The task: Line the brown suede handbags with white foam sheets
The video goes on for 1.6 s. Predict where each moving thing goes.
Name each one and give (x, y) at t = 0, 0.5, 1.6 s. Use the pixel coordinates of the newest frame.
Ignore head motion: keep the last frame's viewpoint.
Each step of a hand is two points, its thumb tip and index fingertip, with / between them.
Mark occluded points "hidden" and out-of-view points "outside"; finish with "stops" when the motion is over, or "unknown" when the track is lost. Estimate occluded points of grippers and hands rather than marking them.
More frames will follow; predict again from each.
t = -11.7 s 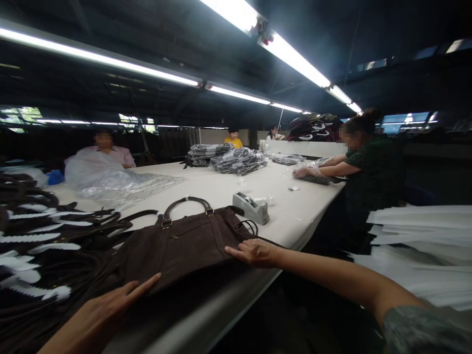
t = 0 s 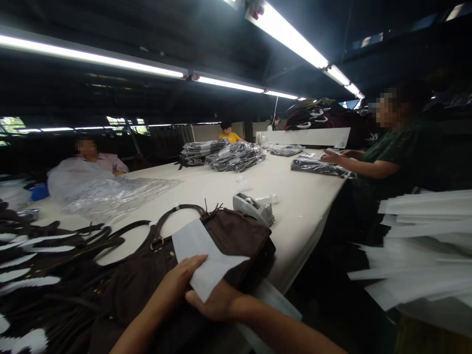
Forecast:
white foam sheet: (206, 258) (209, 270) (216, 282)
left hand: (194, 278)/(208, 257) (197, 289)/(208, 266) (205, 325)/(226, 294)

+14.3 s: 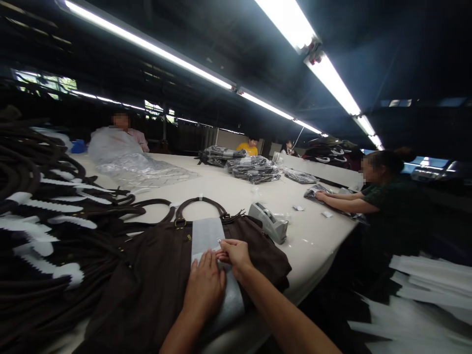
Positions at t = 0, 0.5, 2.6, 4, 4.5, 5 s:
white foam sheet: (214, 264) (212, 265) (210, 250) (209, 276) stops
left hand: (219, 271)/(215, 254) (221, 271)/(216, 254) (213, 274)/(215, 255) (205, 241)/(197, 241) (199, 239)/(196, 236) (203, 253)/(205, 250)

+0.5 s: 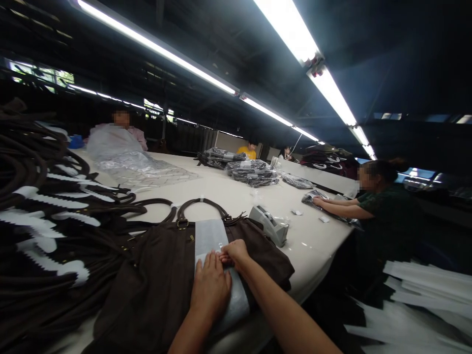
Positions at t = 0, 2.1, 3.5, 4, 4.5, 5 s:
white foam sheet: (217, 265) (214, 251) (213, 277) stops
left hand: (226, 272)/(220, 255) (217, 275)/(218, 257) (209, 242)/(200, 242) (203, 240)/(200, 237) (207, 254)/(209, 251) (208, 234)/(209, 238)

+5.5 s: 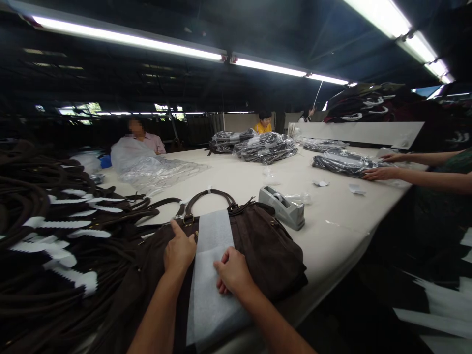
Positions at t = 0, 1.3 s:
white foam sheet: (212, 273) (224, 274)
left hand: (191, 234)/(171, 221) (214, 273)/(196, 251)
right hand: (218, 264)/(219, 259) (235, 251)/(230, 245)

